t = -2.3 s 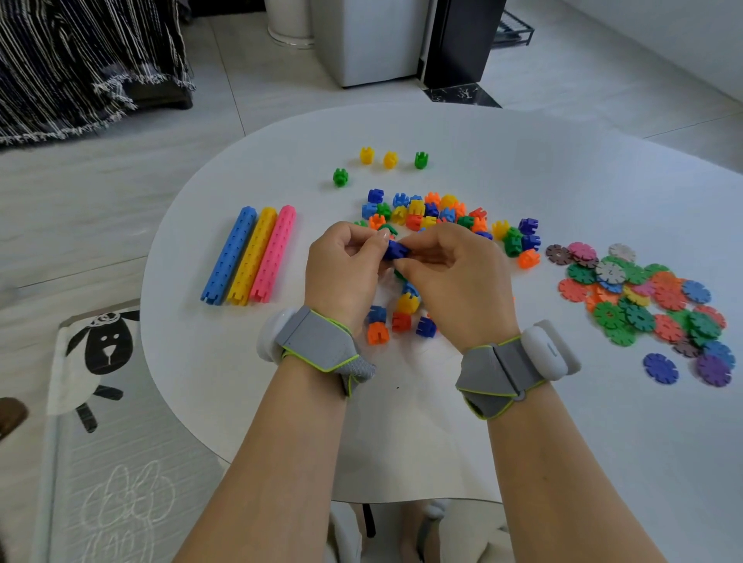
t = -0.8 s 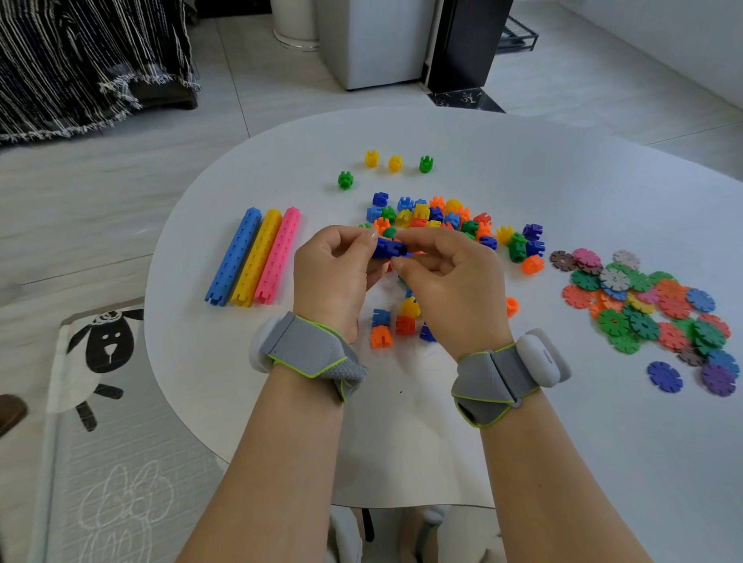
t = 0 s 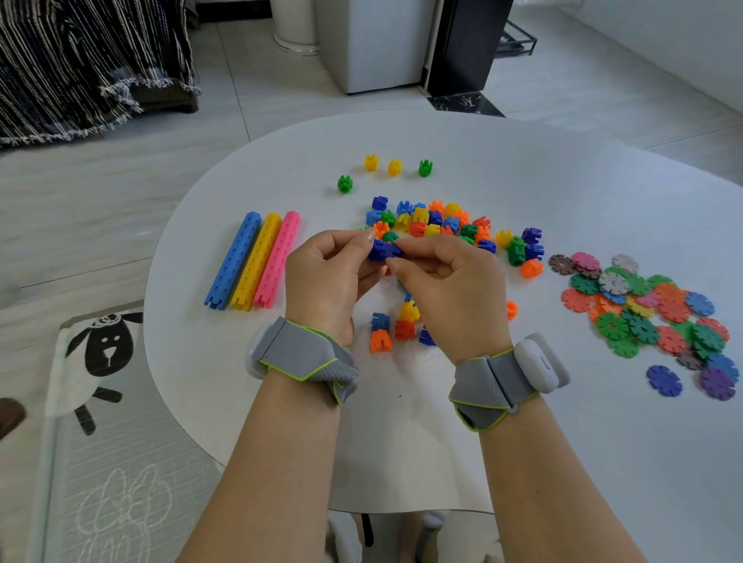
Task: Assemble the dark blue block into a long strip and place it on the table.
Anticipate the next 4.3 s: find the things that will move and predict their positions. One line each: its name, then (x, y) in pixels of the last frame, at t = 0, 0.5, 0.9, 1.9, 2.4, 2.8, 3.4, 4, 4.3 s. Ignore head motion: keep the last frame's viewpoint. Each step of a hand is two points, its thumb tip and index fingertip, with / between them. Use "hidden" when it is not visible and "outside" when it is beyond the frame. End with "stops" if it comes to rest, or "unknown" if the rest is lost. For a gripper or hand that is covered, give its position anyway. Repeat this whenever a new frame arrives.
dark blue block strip: (378, 250) (379, 249) (376, 248) (379, 247) (364, 242) (332, 242) (322, 240) (339, 238) (345, 239)
dark blue block: (392, 251) (393, 251) (389, 250) (389, 250) (373, 249) hidden hidden hidden hidden
dark blue block: hidden hidden hidden hidden hidden hidden hidden (392, 304) (382, 292)
left hand: (370, 234)/(374, 236) (372, 235)/(377, 232) (368, 233)/(374, 232) (375, 228)/(370, 236) (363, 236)/(361, 227) (343, 249)/(333, 229) (333, 246)/(324, 229) (348, 245)/(340, 229) (353, 243)/(346, 229)
right hand: (393, 257)/(396, 235) (393, 255)/(395, 237) (390, 255)/(393, 235) (388, 256)/(390, 236) (374, 253)/(372, 234) (379, 250)/(372, 234) (373, 260)/(373, 246) (385, 252)/(386, 255) (386, 296)/(388, 287)

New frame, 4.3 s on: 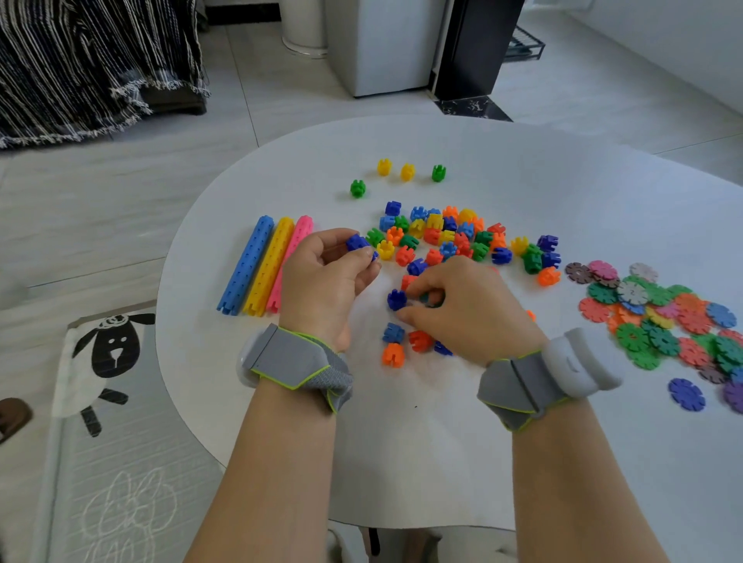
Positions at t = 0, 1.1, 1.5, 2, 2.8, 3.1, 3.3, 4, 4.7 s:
dark blue block strip: (360, 245) (377, 253) (382, 257) (404, 263) (417, 280) (417, 279) (414, 277) (412, 273) (404, 274)
dark blue block: (397, 300) (394, 261) (399, 266) (420, 271) hidden hidden hidden hidden hidden
dark blue block: (442, 347) (442, 347) (442, 347) (442, 347) (442, 342) (442, 332) (452, 300) (453, 297) (437, 303)
left hand: (368, 249)/(362, 235) (370, 243)/(368, 240) (379, 249)/(373, 248) (391, 253)/(397, 253) (417, 273)/(409, 264) (417, 273)/(408, 262) (412, 269)/(406, 259) (410, 266)/(406, 256) (394, 260)/(401, 261)
right hand: (401, 303)/(402, 294) (386, 262)/(396, 256) (393, 270)/(398, 259) (412, 276)/(418, 260) (440, 339)/(430, 318) (430, 327)/(427, 311) (436, 300)/(446, 287) (437, 302)/(443, 288) (433, 315)/(424, 299)

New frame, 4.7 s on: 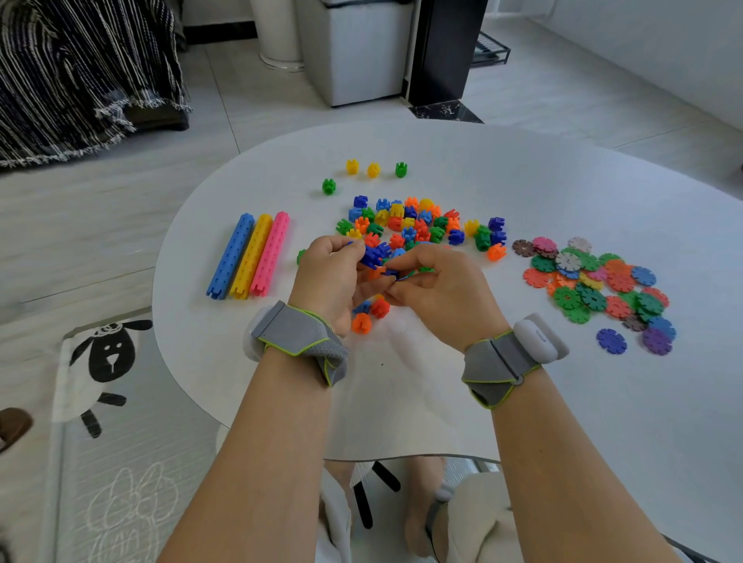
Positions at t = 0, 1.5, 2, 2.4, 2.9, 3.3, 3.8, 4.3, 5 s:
dark blue block strip: (367, 253) (361, 245) (346, 245) (344, 248) (342, 248) (341, 247) (331, 243) stops
dark blue block: (391, 272) (384, 251) hidden hidden hidden hidden hidden hidden hidden
dark blue block: hidden hidden hidden hidden hidden (384, 274) (354, 279) (362, 257) (356, 245)
left hand: (358, 242)/(363, 241) (351, 237)/(346, 230) (339, 239)/(336, 230) (338, 239)/(335, 229) (336, 241)/(332, 231) (333, 240)/(329, 229) (322, 236)/(318, 226) (321, 233)/(317, 224) (315, 234)/(312, 228)
right hand: (393, 286)/(384, 272) (388, 259)/(387, 236) (380, 241)/(393, 243) (391, 228)/(394, 236) (386, 232)/(388, 228) (394, 236)/(382, 230) (360, 268)/(359, 255) (355, 253)/(353, 239) (351, 256)/(358, 241)

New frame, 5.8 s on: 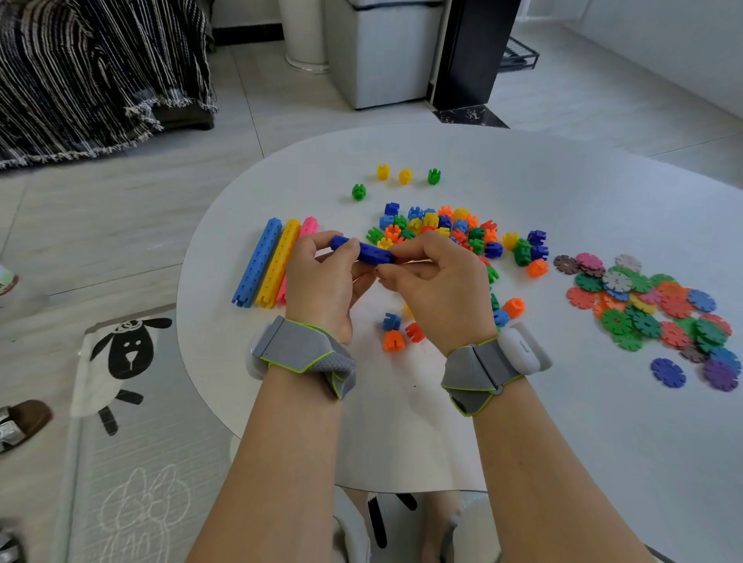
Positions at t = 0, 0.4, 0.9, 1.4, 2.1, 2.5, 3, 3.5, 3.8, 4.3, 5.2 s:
dark blue block strip: (361, 251) (347, 240) (344, 216) (340, 218) (386, 231) (416, 226) stops
dark blue block: (387, 258) (371, 252) hidden hidden hidden hidden hidden hidden hidden hidden hidden
dark blue block: (392, 209) (392, 209) (389, 206) (387, 203) (414, 246) (440, 245) hidden hidden hidden hidden hidden
dark blue block: (493, 250) (493, 250) hidden hidden hidden hidden hidden (493, 248) (487, 246) (475, 241) (463, 240)
left hand: (354, 242)/(346, 233) (357, 240)/(330, 210) (352, 211)/(328, 194) (346, 212)/(324, 194) (390, 225)/(366, 198) (427, 221)/(399, 192) (433, 229)/(408, 201) (434, 230)/(407, 200) (433, 229)/(407, 201) (428, 225)/(400, 201) (420, 221)/(392, 197)
right hand: (384, 268)/(387, 254) (371, 257)/(364, 237) (392, 196)/(395, 188) (379, 200)/(379, 194) (408, 250)/(413, 238) (435, 250)/(439, 237) (495, 247)/(481, 238) (491, 242)/(487, 227) (482, 249)/(472, 245) (467, 250)/(465, 236) (449, 251)/(451, 231)

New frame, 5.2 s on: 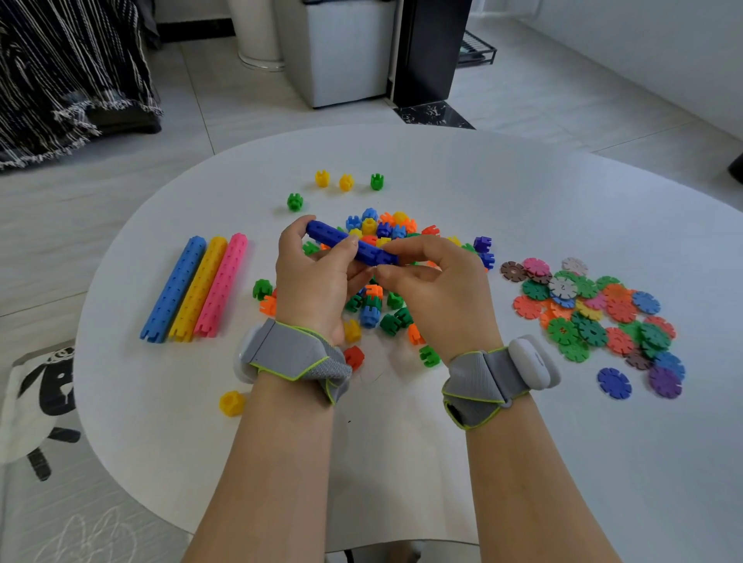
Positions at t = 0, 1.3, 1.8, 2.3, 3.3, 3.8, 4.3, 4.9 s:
dark blue block strip: (352, 245) (354, 244) (378, 238) (370, 243) (347, 247) (345, 247) (347, 241) (347, 241)
dark blue block: (485, 259) (485, 259) hidden hidden (394, 260) stops
left hand: (351, 236)/(320, 210) (370, 240)/(325, 207) (390, 235)/(350, 202) (381, 239)/(342, 206) (351, 245)/(310, 216) (354, 245)/(305, 213) (360, 239)/(299, 203) (364, 237)/(307, 217)
right hand: (382, 268)/(381, 248) (394, 268)/(388, 241) (476, 242)/(481, 221) (452, 262)/(438, 240) (389, 272)/(389, 248) (385, 274)/(391, 255) (386, 269)/(392, 253) (391, 267)/(394, 250)

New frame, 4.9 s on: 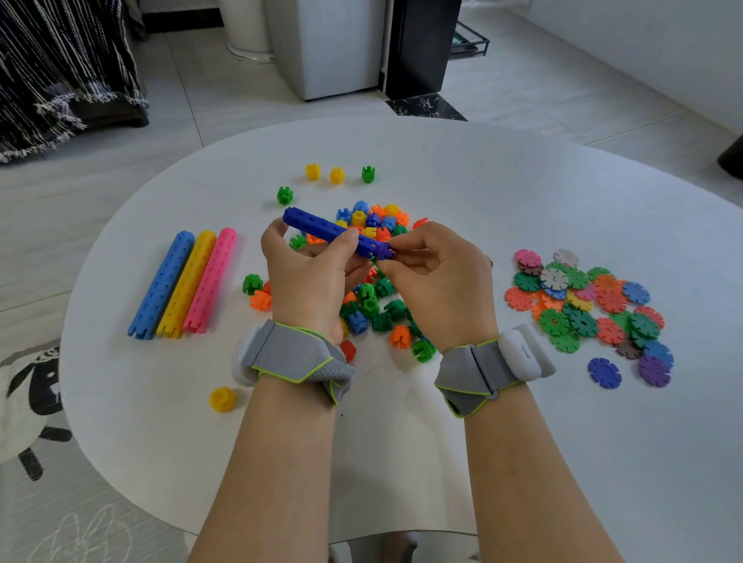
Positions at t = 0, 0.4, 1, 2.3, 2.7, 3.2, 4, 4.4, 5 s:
dark blue block strip: (338, 233) (338, 232) (354, 256) (367, 243) (363, 240) (353, 239) (346, 244) (345, 251) (323, 240)
dark blue block: hidden hidden (400, 280) (385, 229) (382, 225) (371, 223) (367, 225) (365, 231) (338, 217)
left hand: (355, 229)/(297, 210) (357, 230)/(323, 218) (365, 255)/(362, 250) (368, 243)/(375, 223) (361, 243)/(368, 220) (354, 241)/(364, 217) (348, 242)/(358, 221) (354, 247)/(360, 227) (328, 238)/(326, 214)
right hand: (382, 260)/(385, 242) (378, 262)/(382, 244) (424, 266)/(419, 244) (397, 226)/(384, 224) (391, 225)/(380, 218) (380, 224)/(370, 214) (377, 225)/(368, 218) (375, 228)/(364, 222) (383, 217)/(367, 209)

